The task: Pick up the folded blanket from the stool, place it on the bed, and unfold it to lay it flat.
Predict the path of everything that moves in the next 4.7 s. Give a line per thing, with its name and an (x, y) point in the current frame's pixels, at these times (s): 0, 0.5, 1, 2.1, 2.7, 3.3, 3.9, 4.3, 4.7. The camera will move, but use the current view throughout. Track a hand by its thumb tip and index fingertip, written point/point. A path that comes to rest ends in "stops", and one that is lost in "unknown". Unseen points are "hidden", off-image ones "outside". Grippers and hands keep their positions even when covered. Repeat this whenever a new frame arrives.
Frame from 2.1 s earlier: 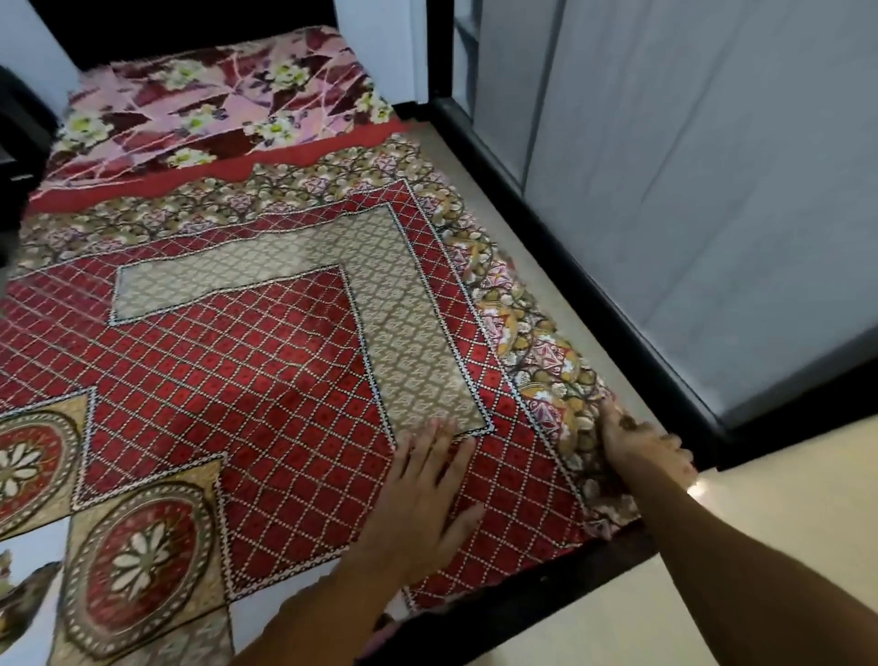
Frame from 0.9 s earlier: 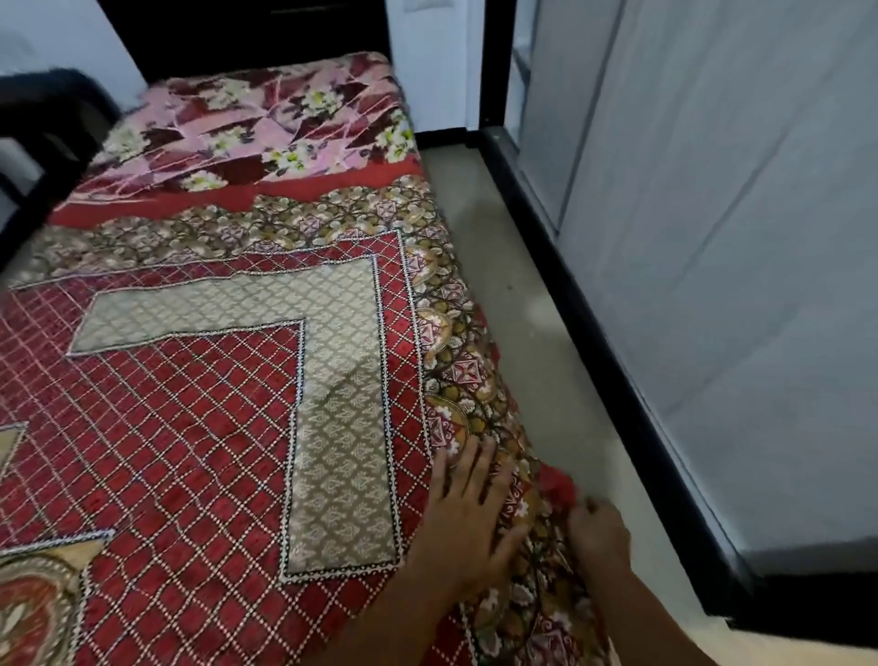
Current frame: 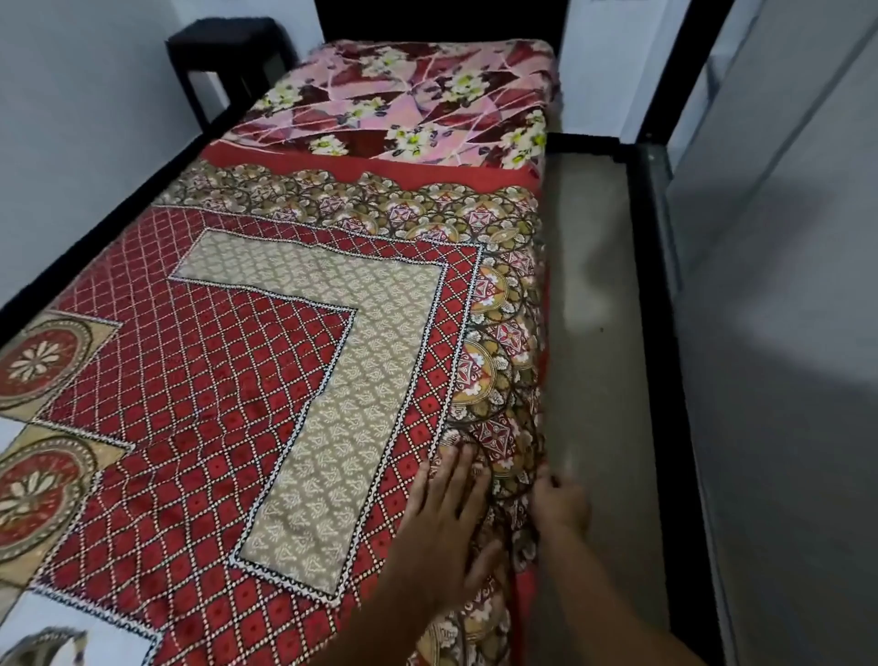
red patterned blanket: (240, 364) (254, 357) (250, 347) (271, 343) (291, 319) (284, 319) (337, 250) (352, 235) (345, 235)
left hand: (498, 535)/(479, 468) (518, 535)/(506, 464) (517, 562)/(514, 494) (479, 377)/(448, 341) (486, 330)/(456, 297) (494, 317)/(465, 285) (490, 252)/(464, 226) (493, 250)/(463, 225) (494, 249)/(465, 218)
right hand: (547, 469)/(543, 483) (519, 379)/(522, 402) (459, 380)/(463, 363) (550, 343)/(547, 363) (568, 299)/(562, 308) (548, 307)/(542, 313) (535, 195)/(548, 192) (536, 194)/(537, 204) (561, 177)/(566, 193)

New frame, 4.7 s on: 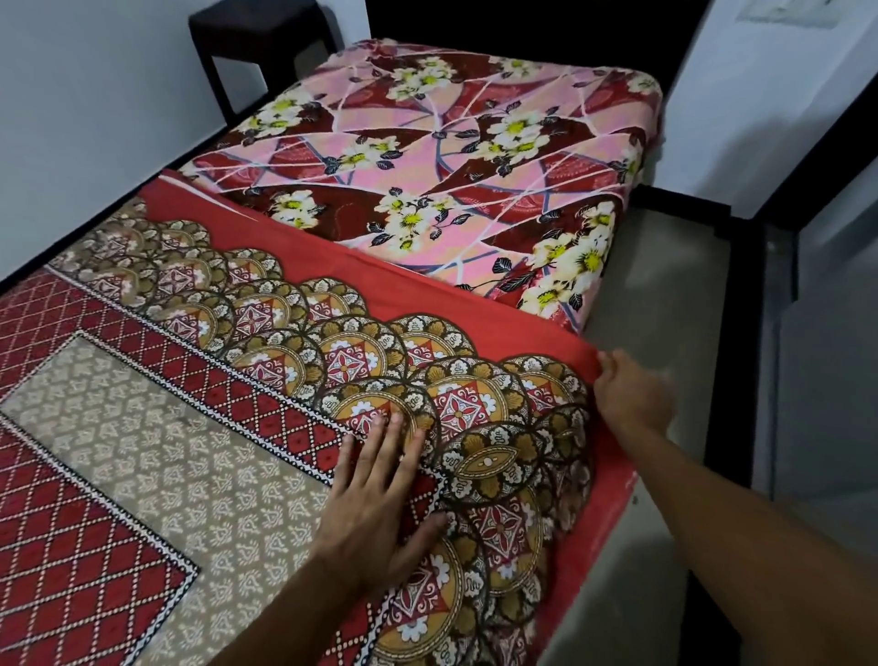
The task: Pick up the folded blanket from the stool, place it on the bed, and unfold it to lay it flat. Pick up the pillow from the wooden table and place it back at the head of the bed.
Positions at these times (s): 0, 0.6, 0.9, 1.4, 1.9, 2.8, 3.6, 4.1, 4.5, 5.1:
red patterned blanket: (75, 570) (44, 571) (38, 567) (44, 544) (69, 529) (77, 529) (89, 523) stops
left hand: (443, 509)/(414, 428) (442, 475)/(417, 406) (413, 474)/(386, 416) (370, 443)/(346, 394) (359, 402)/(332, 367) (277, 309)/(236, 290) (118, 363)/(45, 343) unknown
right hand: (609, 352)/(613, 371) (528, 297)/(536, 279) (431, 317)/(451, 290) (377, 258)/(404, 257) (342, 234)/(365, 247) (279, 210)/(287, 209) (261, 240)/(271, 208) unknown

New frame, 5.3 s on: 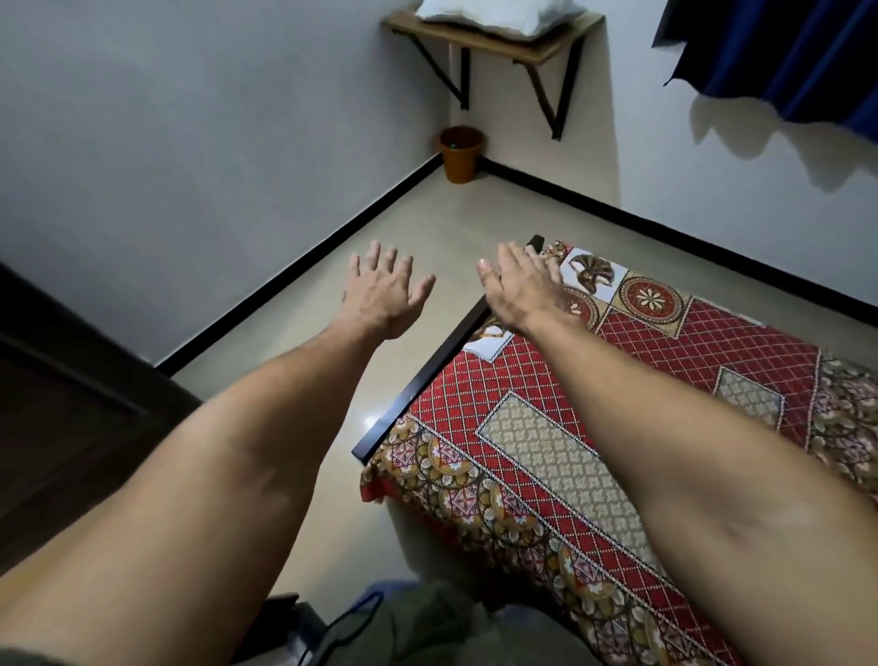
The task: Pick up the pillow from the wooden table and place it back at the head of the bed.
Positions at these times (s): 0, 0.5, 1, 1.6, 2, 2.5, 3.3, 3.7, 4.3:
left hand: (428, 275)/(403, 256) (399, 199)/(384, 181) (346, 126)/(347, 113) (399, 99)/(405, 88) (466, 53)/(470, 49) (540, 40)/(549, 36) (603, 123)/(612, 129) (618, 191)/(621, 199) (605, 257)/(599, 265)
right hand: (484, 261)/(505, 243) (436, 194)/(463, 182) (376, 137)/(407, 133) (423, 110)/(453, 114) (486, 62)/(515, 69) (555, 50)/(583, 60) (597, 140)/(591, 161) (587, 202)/(579, 213) (582, 230)/(580, 238)

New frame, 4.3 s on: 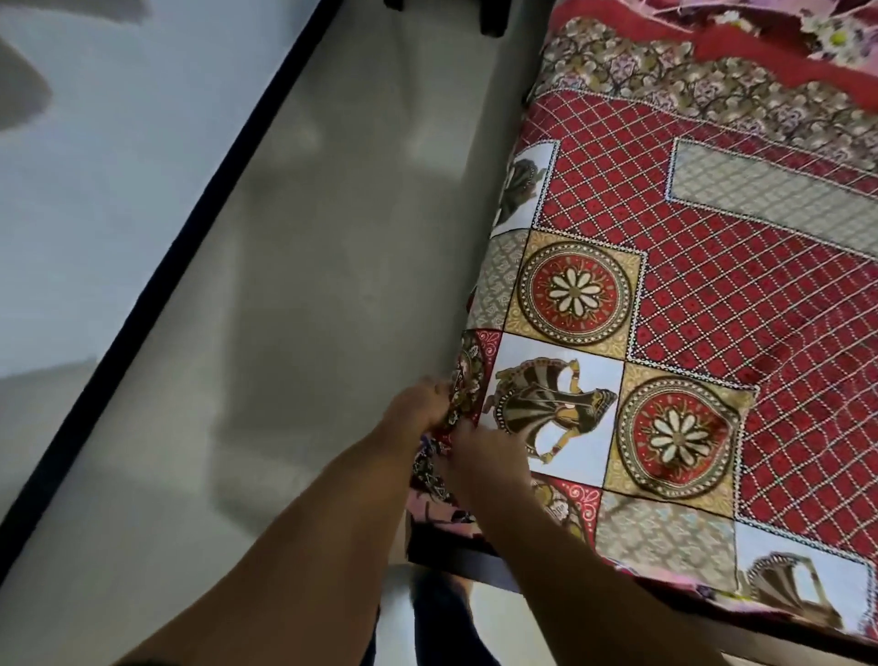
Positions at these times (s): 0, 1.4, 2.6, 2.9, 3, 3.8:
red patterned blanket: (761, 275) (760, 279) (709, 275) (703, 269) (703, 271) (695, 266)
left hand: (446, 379)/(433, 386) (519, 280)/(486, 291) (669, 371)/(668, 330) (689, 379)/(698, 334) (714, 389)/(728, 344) (699, 405)/(712, 357)
right hand: (440, 446)/(460, 446) (539, 369)/(557, 373) (842, 584)/(841, 596) outside/(848, 622) outside/(861, 631) outside

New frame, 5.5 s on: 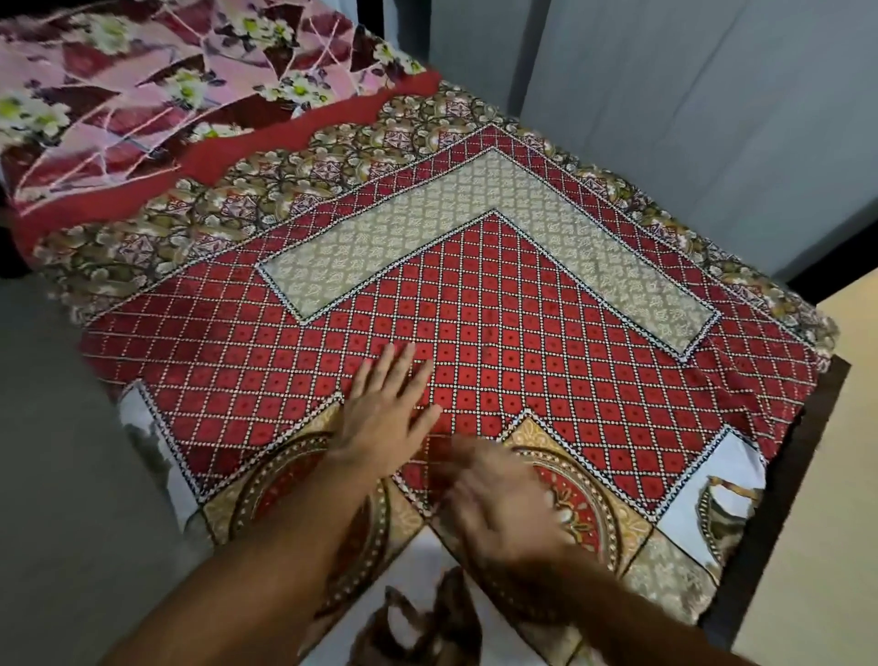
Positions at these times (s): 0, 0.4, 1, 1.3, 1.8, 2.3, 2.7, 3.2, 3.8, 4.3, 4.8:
red patterned blanket: (432, 302) (415, 298) (418, 293) (414, 293) (418, 290) (423, 291) (414, 293) (406, 301) (371, 271) (311, 247) (270, 215)
left hand: (440, 402)/(427, 355) (244, 360)/(227, 327) (411, 406)/(414, 357) (273, 351)/(264, 310) (415, 408)/(419, 346) (381, 483)/(376, 417) (411, 499)/(417, 432) (182, 417)/(169, 364) (222, 353)/(232, 308) (62, 235)/(43, 223) (16, 180)/(14, 193)
right hand: (450, 496)/(438, 468) (415, 374)/(452, 337) (536, 425)/(579, 406) (315, 427)/(359, 382) (525, 485)/(551, 447) outside (458, 540)/(515, 517) (194, 621)/(240, 543) (185, 396)/(236, 359) (108, 296)/(148, 266) (81, 226)/(121, 204)

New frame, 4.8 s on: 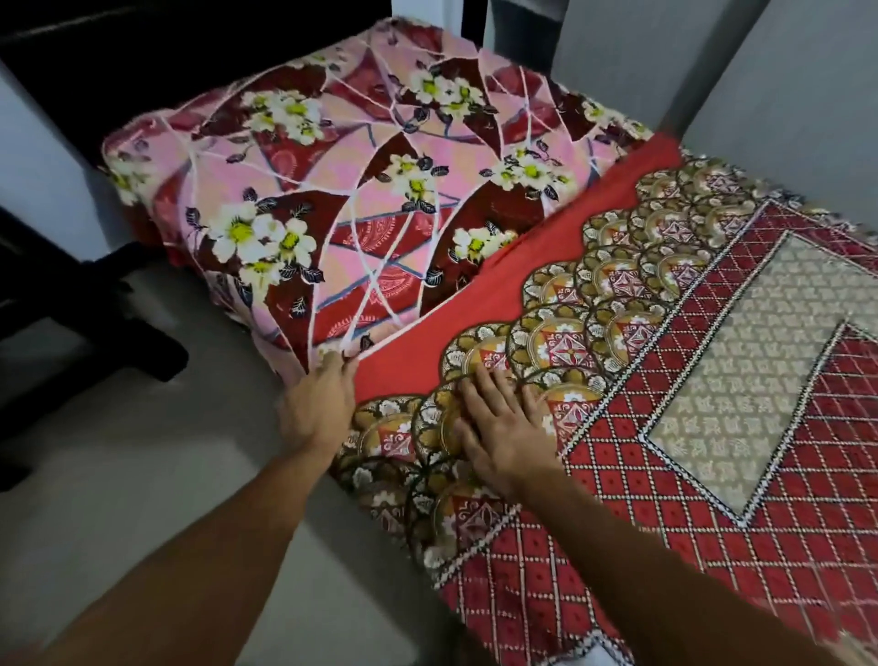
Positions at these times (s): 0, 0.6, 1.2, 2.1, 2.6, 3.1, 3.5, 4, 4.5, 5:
red patterned blanket: (837, 446) (860, 358) (812, 347) (786, 319) (808, 304) (813, 332) (827, 346) (842, 417) (835, 445) outside
left hand: (352, 357)/(334, 366) (505, 240)/(495, 233) (486, 230)/(471, 213) (583, 152)/(574, 130) (593, 166)/(588, 151) (524, 252)/(532, 234) (542, 279)/(553, 248) (427, 396)/(439, 350) (432, 435)/(444, 377) (451, 297)/(472, 251)
right hand: (459, 418)/(467, 371) (417, 378)/(412, 355) (583, 236)/(613, 222) (649, 187)/(680, 178) (588, 238)/(600, 223) (511, 301)/(532, 274) (440, 380)/(442, 356) (406, 487)/(439, 438) (449, 533)/(504, 499) (525, 464)/(609, 421)

